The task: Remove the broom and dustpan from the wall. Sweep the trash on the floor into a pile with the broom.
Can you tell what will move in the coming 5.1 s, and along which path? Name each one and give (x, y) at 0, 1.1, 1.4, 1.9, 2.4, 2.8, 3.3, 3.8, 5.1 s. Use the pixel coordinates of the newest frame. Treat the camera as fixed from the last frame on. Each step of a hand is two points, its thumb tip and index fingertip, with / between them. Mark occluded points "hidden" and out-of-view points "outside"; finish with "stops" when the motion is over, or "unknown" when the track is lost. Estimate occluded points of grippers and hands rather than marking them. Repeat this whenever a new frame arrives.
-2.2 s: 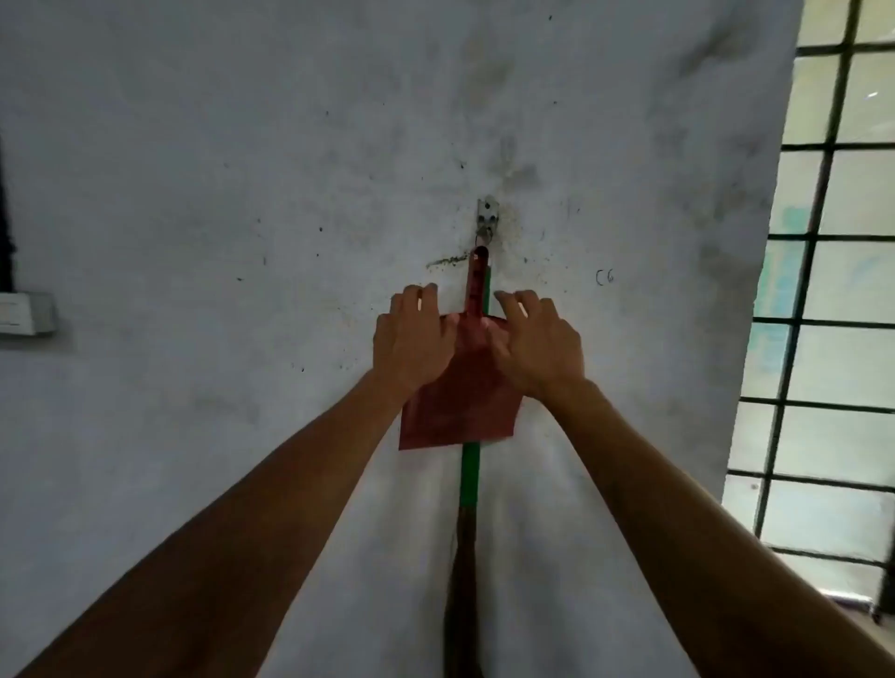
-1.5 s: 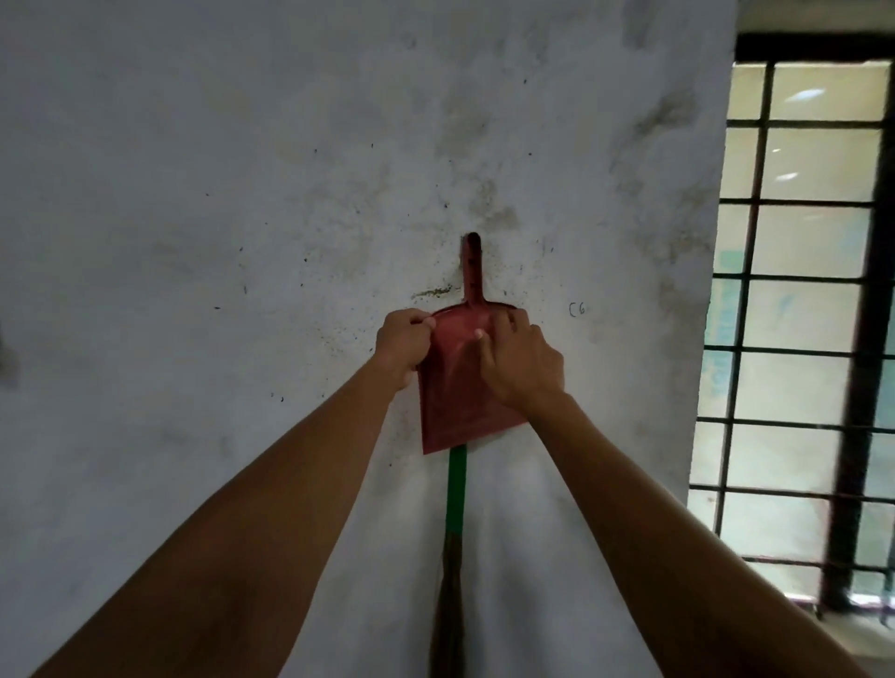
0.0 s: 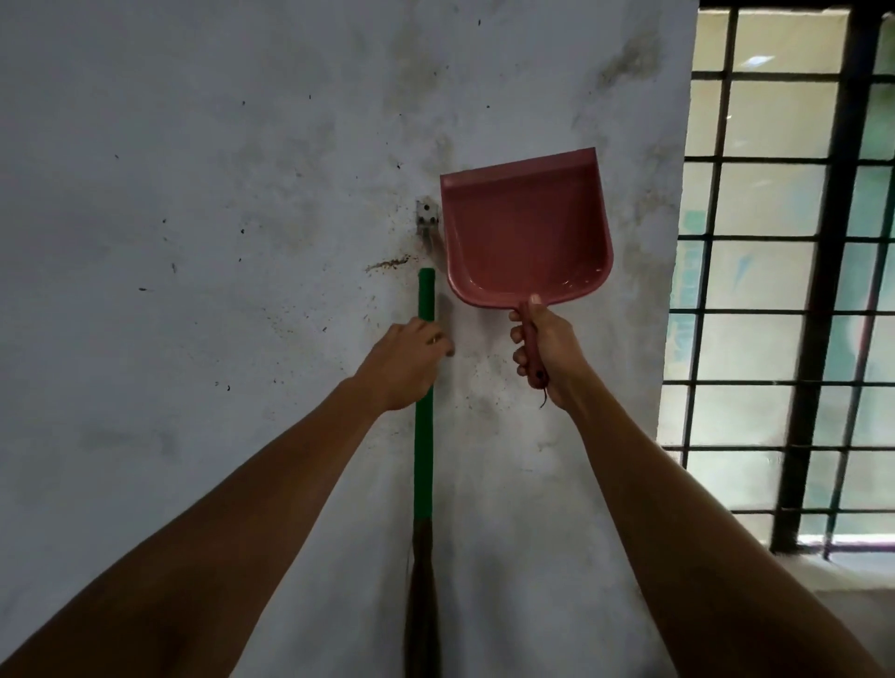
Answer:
red plastic dustpan: (526, 238) (562, 301) (554, 305) (534, 393) (417, 578) outside outside outside outside
grass broom with green handle: (422, 496) (432, 486) (438, 421) (364, 470) outside outside outside outside outside
left hand: (431, 370)/(448, 348) (423, 508)/(427, 478) (439, 455)/(437, 422) (399, 501)/(376, 480) outside outside outside outside outside
right hand: (535, 294)/(510, 322) (557, 358)/(540, 377) (552, 364)/(534, 382) (540, 457)/(523, 481) (447, 639)/outside outside outside outside outside

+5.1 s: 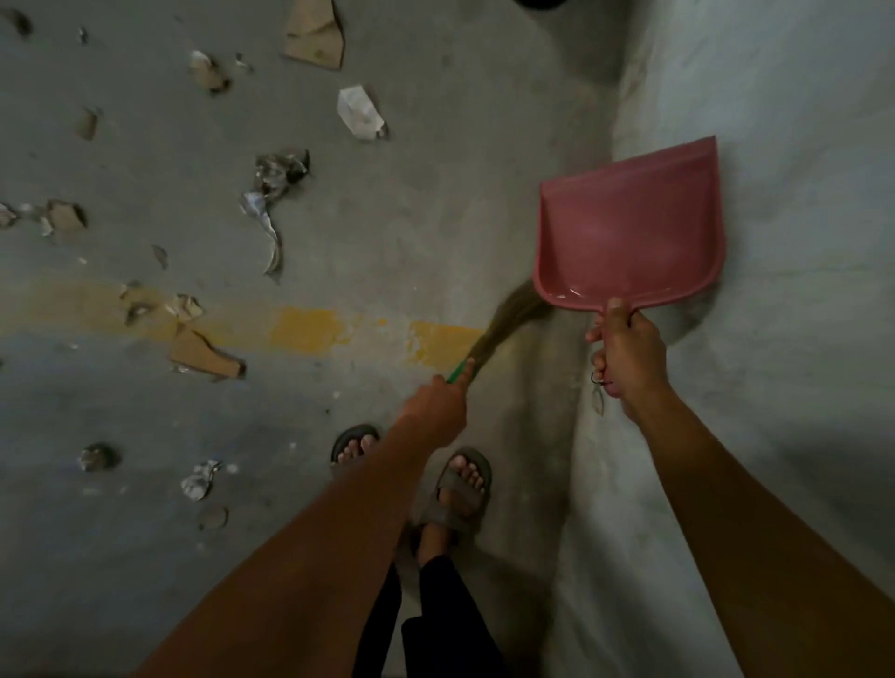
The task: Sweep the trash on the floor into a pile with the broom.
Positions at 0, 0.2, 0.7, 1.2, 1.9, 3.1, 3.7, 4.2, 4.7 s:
red plastic dustpan: (629, 235) (582, 252) (432, 183) (401, 219) (432, 107) outside outside outside outside
grass broom with green handle: (447, 383) (388, 349) (189, 328) (270, 336) (247, 249) (333, 48) outside (235, 6) (253, 68)
small white paper scrap: (361, 112) (361, 112) (141, 34) (120, 39) stops
twisted printed paper strip: (268, 200) (268, 200) (118, 203) (160, 210) stops
left hand: (456, 400)/(470, 357) (397, 360)/(398, 318) (193, 323)/(160, 293) (274, 350)/(252, 309) (258, 273)/(228, 215) (346, 64)/(313, 11) outside (252, 13)/outside (263, 68)/(230, 38)
right hand: (620, 295)/(596, 323) (575, 308)/(551, 333) (441, 248)/(426, 276) (409, 281)/(397, 317) (431, 196)/(408, 246) outside/(440, 29) outside outside outside/(358, 34)

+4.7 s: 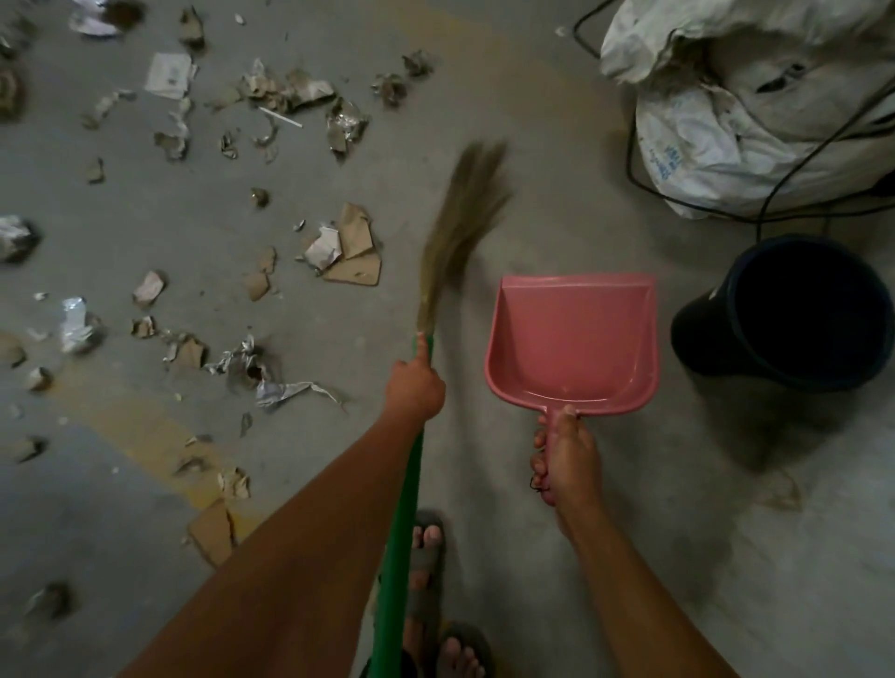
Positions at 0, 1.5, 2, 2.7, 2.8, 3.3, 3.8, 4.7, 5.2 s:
red plastic dustpan: (573, 347) (304, 251) (219, 263) (291, 272) (306, 271) (310, 259) (254, 392) (186, 561) (210, 636)
grass broom with green handle: (422, 363) (151, 390) (122, 453) (369, 479) (371, 432) (265, 404) (345, 609) outside outside
twisted printed paper strip: (271, 390) (271, 390) (271, 390) (271, 390) (271, 390) (191, 279) (204, 285) stops
left hand: (431, 371)/(416, 330) (174, 402)/(119, 364) (145, 461)/(80, 444) (415, 473)/(340, 490) (409, 421)/(344, 439) (291, 402)/(228, 412) (362, 589)/(322, 646) outside outside
right hand: (567, 406)/(537, 422) (333, 318)/(329, 360) (266, 304)/(276, 346) (346, 293)/(367, 326) (362, 288)/(382, 321) (361, 283)/(380, 317) (311, 397)/(344, 423) (252, 552)/(298, 562) (266, 609)/(312, 615)

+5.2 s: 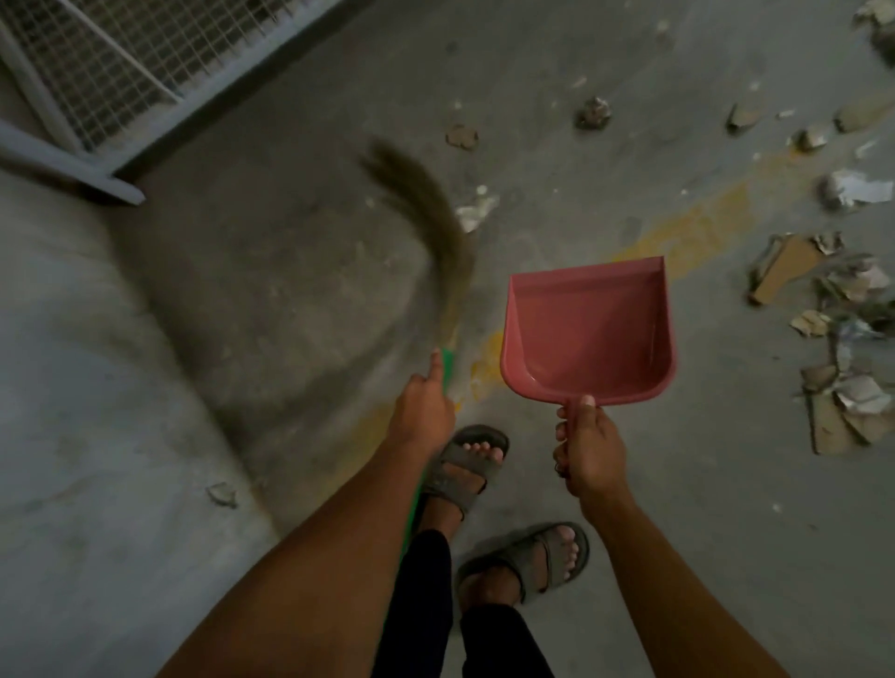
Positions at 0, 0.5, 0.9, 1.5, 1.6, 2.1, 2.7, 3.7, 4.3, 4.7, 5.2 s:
red plastic dustpan: (589, 335) (630, 330) (586, 345) (688, 394) (688, 379) (544, 303) (563, 269) (775, 239) (894, 304) (883, 340) (880, 399)
grass broom with green handle: (445, 373) (467, 370) (368, 421) (556, 400) (554, 395) (333, 366) (457, 274) (625, 233) (637, 240) (553, 273) (682, 326)
left hand: (445, 394)/(430, 347) (464, 403)/(462, 338) (385, 454)/(356, 399) (544, 438)/(566, 376) (534, 431)/(551, 369) (353, 377)/(307, 346) (453, 298)/(451, 249) (602, 255)/(632, 208) (636, 263)/(619, 245) (557, 302)/(544, 252) (657, 354)/(696, 302)
right hand: (595, 396)/(561, 418) (623, 392)/(584, 409) (591, 409)/(557, 430) (672, 459)/(632, 470) (674, 450)/(633, 460) (551, 373)/(520, 395) (561, 325)/(531, 345) (739, 292)/(699, 296) (834, 349)/(784, 340) (818, 381)/(773, 367) (813, 432)/(768, 416)

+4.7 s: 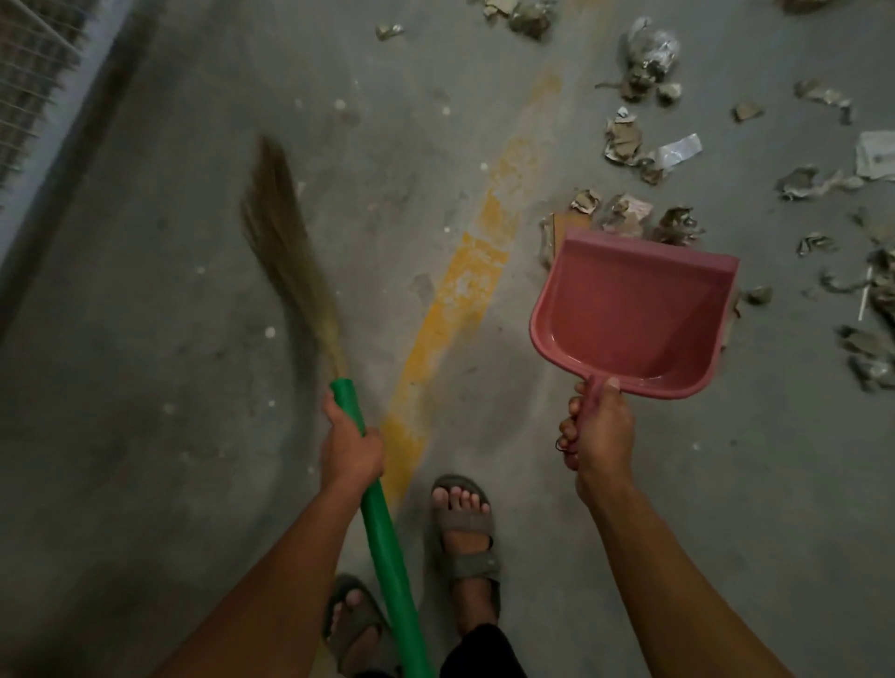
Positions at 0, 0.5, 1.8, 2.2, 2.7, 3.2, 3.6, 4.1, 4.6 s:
red plastic dustpan: (636, 317) (666, 371) (699, 422) (656, 426) (542, 262) (470, 125) (483, 60) (565, 70) (612, 63)
grass broom with green handle: (348, 405) (484, 389) (453, 454) (508, 431) (354, 296) (279, 155) (271, 95) (404, 118) (491, 150)
left hand: (368, 431)/(328, 391) (482, 427)/(481, 362) (473, 508)/(448, 430) (508, 475)/(509, 404) (372, 331)/(331, 277) (295, 181)/(254, 146) (284, 114)/(257, 86) (401, 143)/(397, 102) (465, 186)/(484, 139)
right hand: (613, 381)/(574, 388) (638, 432)/(598, 435) (657, 479)/(616, 478) (621, 484)/(581, 485) (533, 326)/(495, 351) (466, 175)/(437, 203) (478, 106)/(446, 136) (546, 115)/(518, 137) (588, 115)/(552, 135)

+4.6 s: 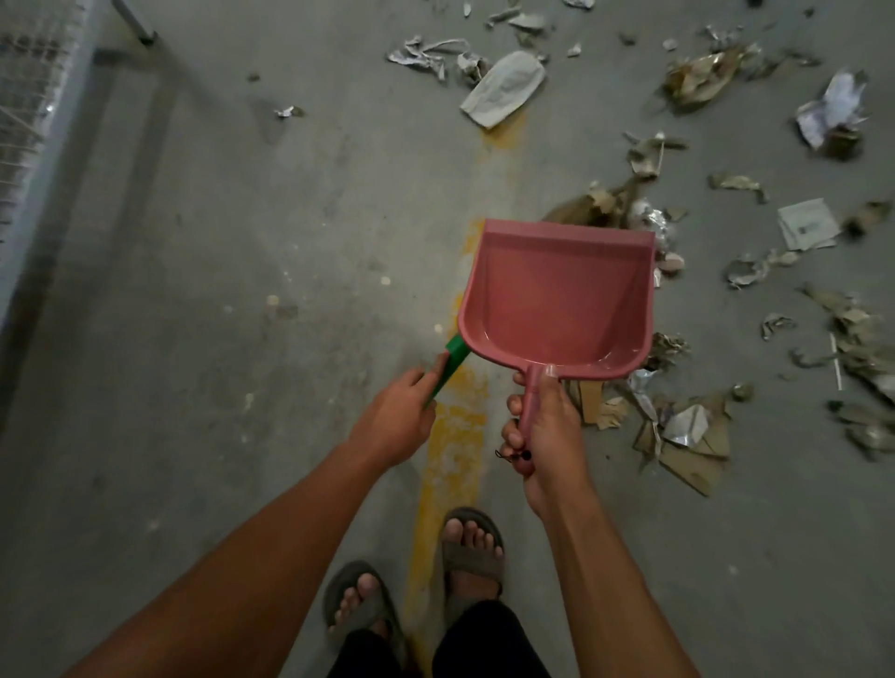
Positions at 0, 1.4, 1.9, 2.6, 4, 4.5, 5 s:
red plastic dustpan: (558, 303) (480, 158) (534, 148) (694, 254) outside outside outside
grass broom with green handle: (447, 361) (206, 229) (373, 163) (455, 234) outside (242, 3) outside
long white paper piece: (503, 88) (503, 88) (503, 88) (696, 179) (660, 202) stops
left hand: (430, 406)/(437, 351) (219, 242)/(216, 238) (368, 179)/(368, 145) (432, 263)/(456, 217) (220, 24)/outside (253, 16)/(243, 16) outside
right hand: (548, 363)/(514, 376) (484, 216)/(453, 241) (525, 193)/(495, 215) (662, 304)/(621, 308) outside/(395, 10) outside outside

